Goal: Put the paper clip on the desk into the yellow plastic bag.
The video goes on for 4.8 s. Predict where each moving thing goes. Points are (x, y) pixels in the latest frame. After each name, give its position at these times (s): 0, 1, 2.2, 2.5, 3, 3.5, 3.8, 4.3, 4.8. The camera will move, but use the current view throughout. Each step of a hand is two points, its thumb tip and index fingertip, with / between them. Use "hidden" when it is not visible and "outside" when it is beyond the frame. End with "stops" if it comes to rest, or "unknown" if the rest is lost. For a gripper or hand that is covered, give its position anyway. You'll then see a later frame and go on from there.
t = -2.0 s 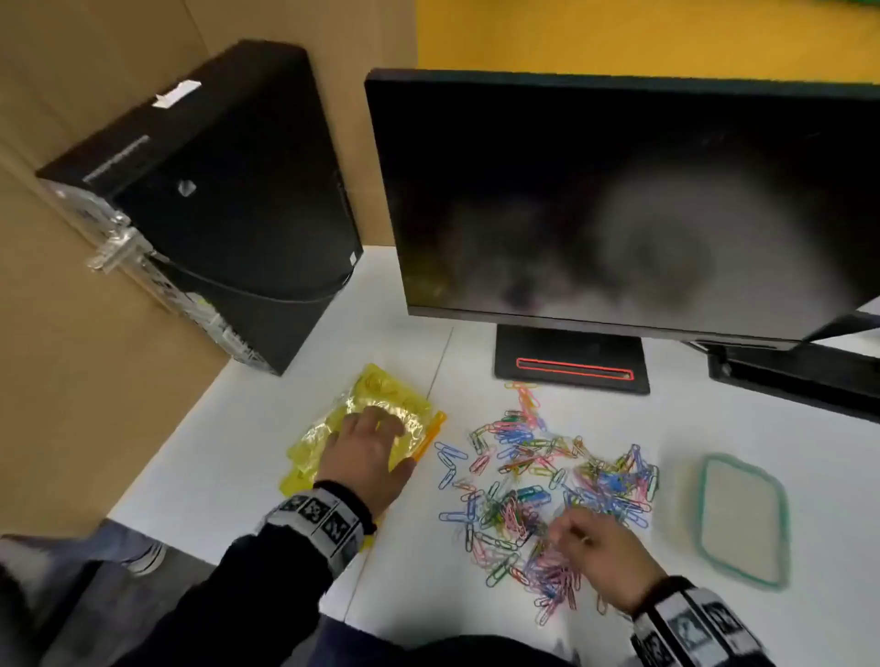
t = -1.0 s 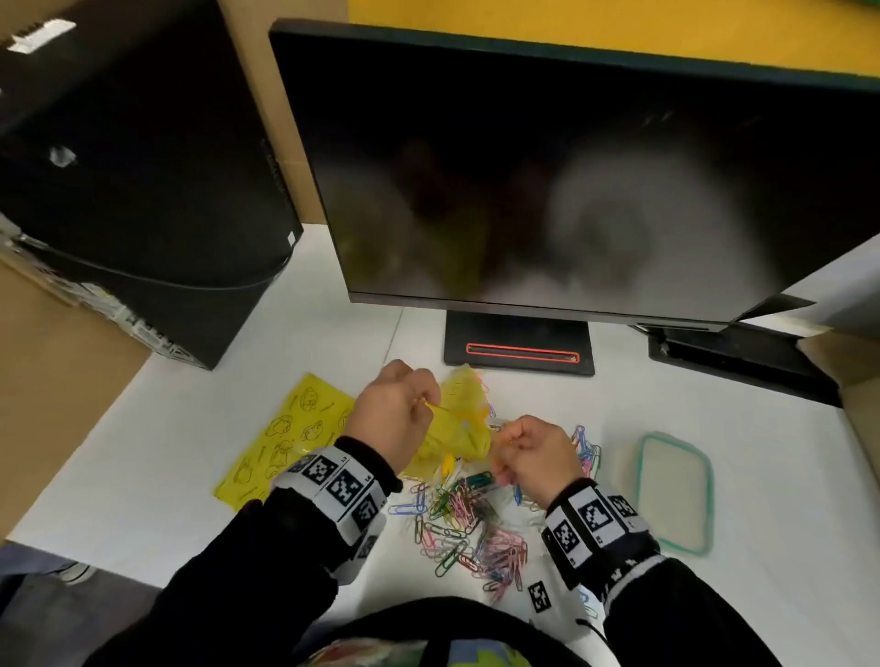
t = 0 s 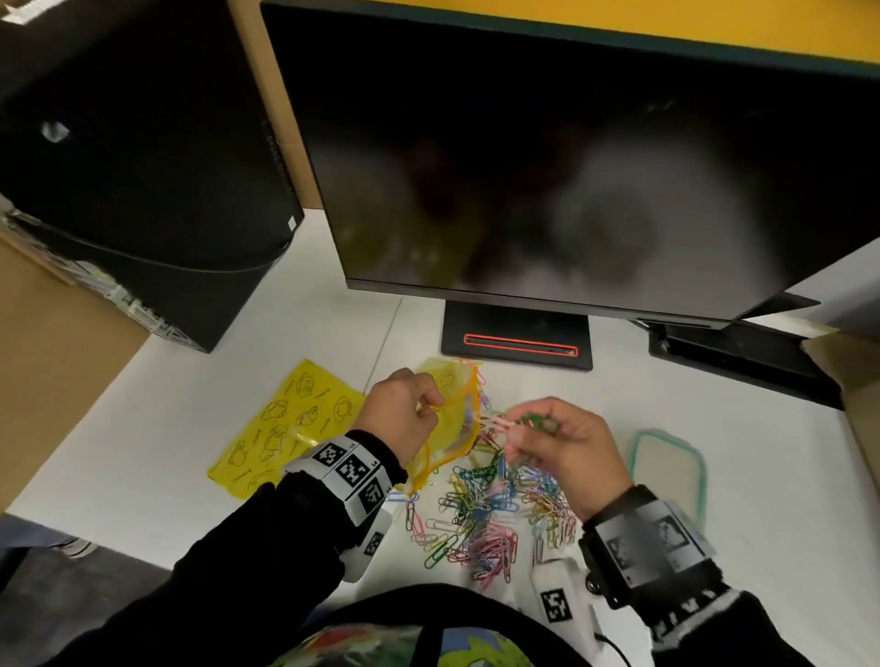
yellow plastic zip bag: (447, 417) (456, 412) (471, 440) (455, 422) (474, 432) (461, 449) (450, 442) (452, 431) (471, 435)
bunch of colorful paper clips: (490, 506) (490, 506) (490, 506) (490, 506) (490, 506) (517, 489) (512, 473) (520, 458) (526, 479)
left hand: (425, 408)/(441, 404) (432, 395)/(443, 398) (452, 416)/(462, 415) (436, 392)/(441, 392) (450, 406)/(460, 409) (439, 422)/(446, 426) (425, 419)/(434, 420) (427, 407)/(436, 409) (461, 413)/(457, 417)
right hand: (507, 435)/(505, 419) (513, 444)/(522, 414) (510, 401)/(514, 388) (480, 431)/(476, 418) (535, 499)/(525, 495) (504, 622)/(477, 567) (520, 593)/(482, 522) (488, 521)/(466, 496) (532, 405)/(531, 395)

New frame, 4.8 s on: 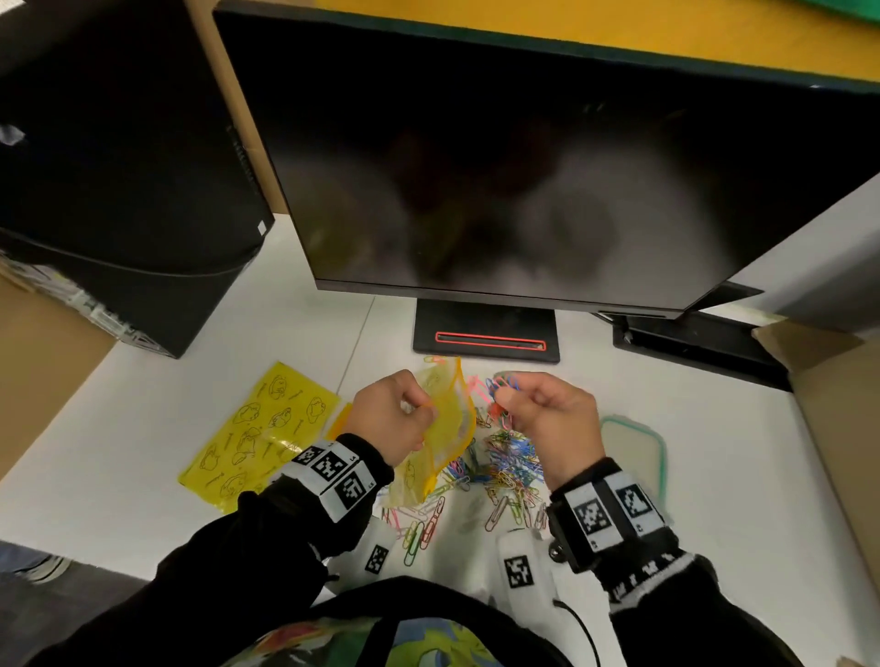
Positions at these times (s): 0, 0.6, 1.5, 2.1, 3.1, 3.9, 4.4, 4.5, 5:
bunch of colorful paper clips: (494, 466) (494, 466) (493, 463) (489, 464) (474, 489) (488, 470) (489, 471) (491, 471) (501, 486)
right hand: (497, 395)/(496, 384) (517, 404)/(512, 393) (515, 524)/(503, 465) (526, 486)/(504, 468) (462, 425)/(463, 413) (565, 480)/(532, 415) (554, 451)/(533, 443) (553, 452)/(535, 448) (507, 419)/(511, 411)

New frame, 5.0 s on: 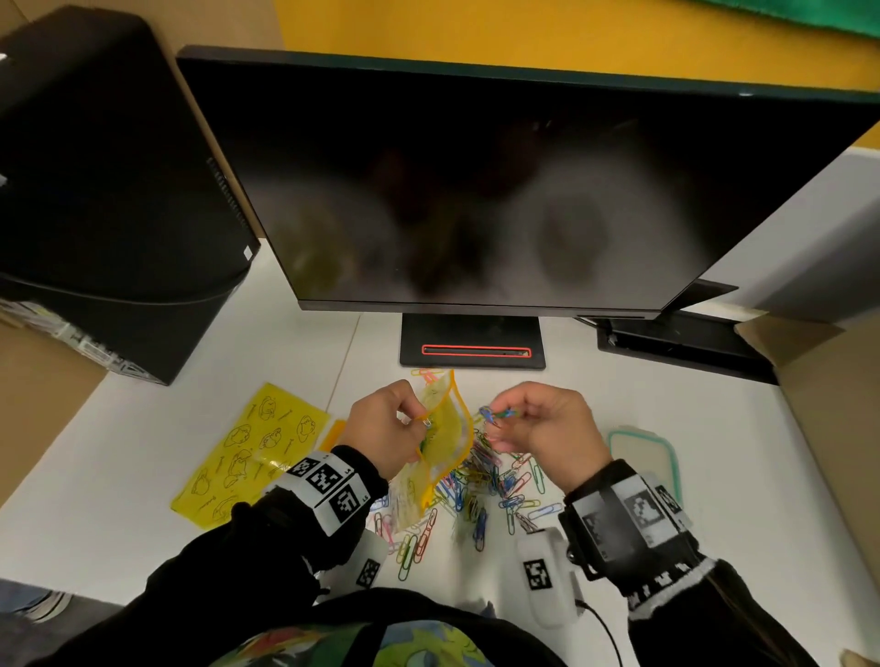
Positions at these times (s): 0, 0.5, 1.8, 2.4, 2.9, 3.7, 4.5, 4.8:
right hand: (488, 427)/(490, 418) (490, 410)/(466, 399) (520, 456)/(528, 439) (456, 437)/(451, 434) (535, 536)/(553, 472) (518, 487)/(507, 470) (502, 407)/(496, 377) (467, 533)/(488, 446)

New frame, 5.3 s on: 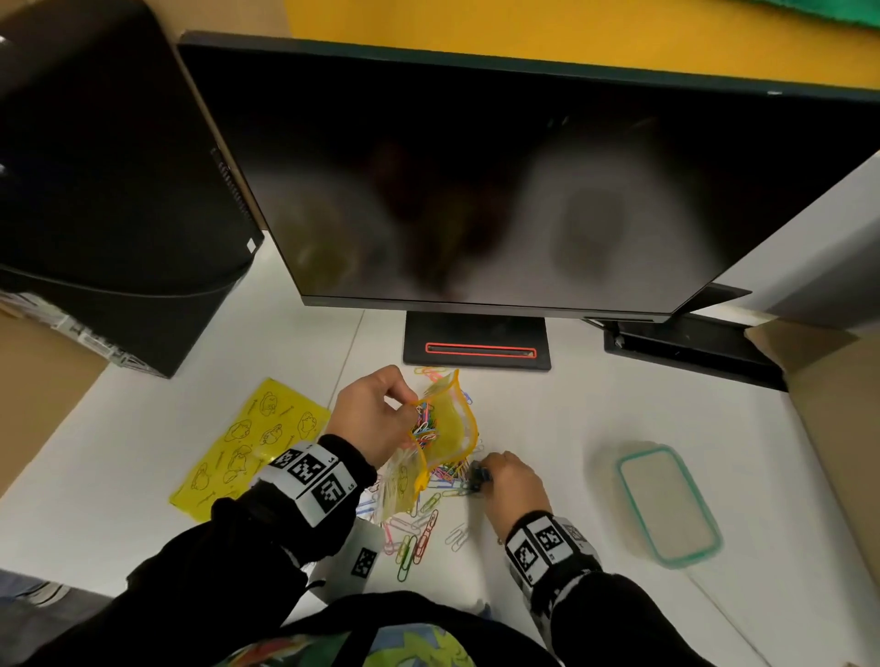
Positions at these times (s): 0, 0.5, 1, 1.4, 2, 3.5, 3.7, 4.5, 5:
bunch of colorful paper clips: (452, 484) (463, 497) (463, 497) (463, 497) (463, 497) (463, 497) (463, 497) (424, 496) (425, 501)
left hand: (408, 405)/(411, 409) (422, 413)/(424, 416) (427, 408)/(427, 409) (426, 413)/(427, 415) (411, 409)/(411, 413) (422, 405)/(424, 408) (432, 397)/(435, 398) (408, 392)/(405, 395) (411, 402)/(408, 404)
right hand: (495, 478)/(484, 465) (523, 461)/(521, 452) (453, 420)/(451, 405) (473, 437)/(459, 416) (529, 559)/(524, 491) (504, 435)/(511, 441) (465, 435)/(467, 428) (456, 520)/(445, 455) (473, 478)/(463, 470)

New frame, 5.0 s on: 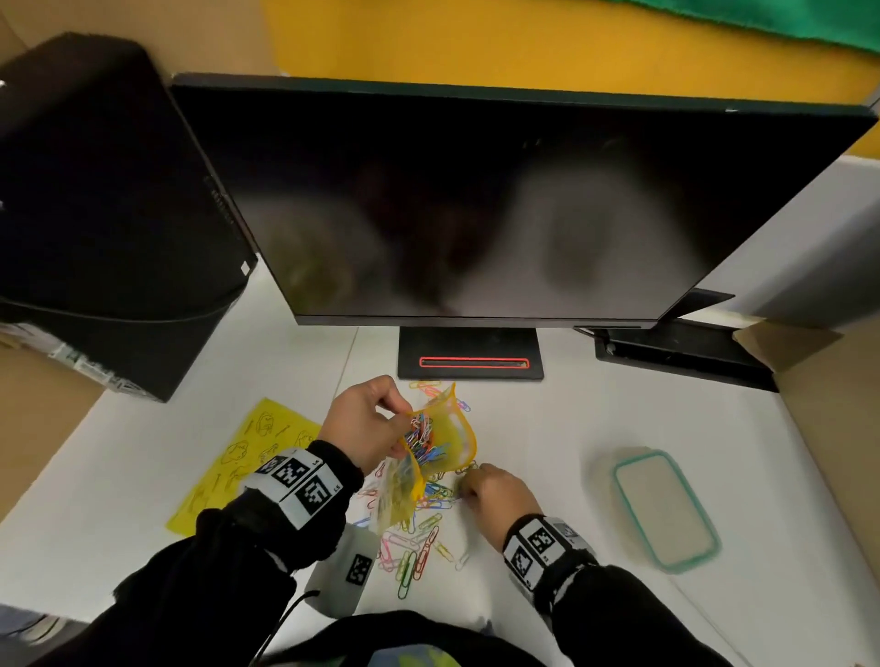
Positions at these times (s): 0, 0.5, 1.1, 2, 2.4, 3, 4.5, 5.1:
yellow plastic zip bag: (426, 450) (423, 454) (422, 456) (430, 453) (429, 453) (429, 456) (368, 468) (365, 442)
left hand: (405, 417)/(402, 419) (405, 419)/(402, 422) (402, 420)/(401, 423) (410, 415)/(409, 418) (409, 416)/(409, 418) (410, 420)/(409, 422) (342, 437)/(339, 441) (337, 413)/(335, 416)
right hand: (471, 490)/(460, 483) (461, 497)/(444, 479) (499, 461)/(497, 462) (496, 546)/(467, 469) (484, 520)/(450, 470) (498, 570)/(474, 539) (439, 441)/(419, 397) (465, 454)/(434, 427)

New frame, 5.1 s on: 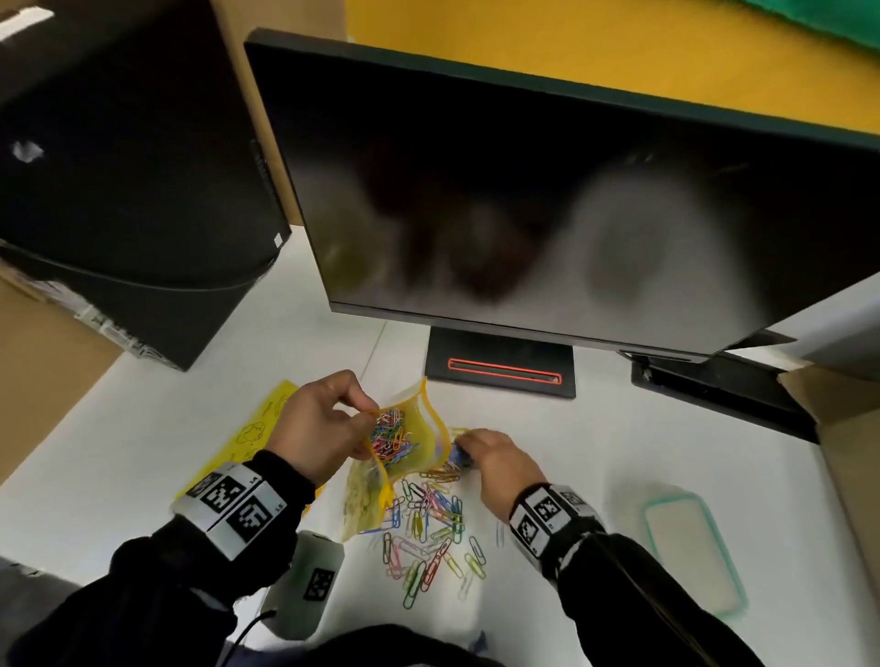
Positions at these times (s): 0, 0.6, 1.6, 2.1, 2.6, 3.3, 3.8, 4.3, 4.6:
yellow plastic zip bag: (393, 450) (416, 448) (441, 472) (398, 455) (407, 458) (443, 484) (363, 458) (363, 438) (353, 415)
bunch of colorful paper clips: (429, 523) (431, 519) (440, 542) (440, 542) (428, 535) (433, 545) (433, 545) (415, 540) (413, 552)
left hand: (367, 414)/(365, 418) (394, 408)/(391, 411) (424, 427)/(422, 432) (380, 414)/(377, 417) (384, 415)/(383, 421) (433, 431)/(433, 436) (344, 416)/(344, 420) (344, 401)/(341, 403) (333, 378)/(333, 377)
right hand: (487, 468)/(457, 434) (489, 481)/(471, 459) (535, 467)/(521, 442) (473, 508)/(465, 501) (466, 485)/(450, 465) (463, 471)/(443, 439) (416, 463)/(405, 422) (446, 522)/(414, 487) (398, 555)/(353, 481)

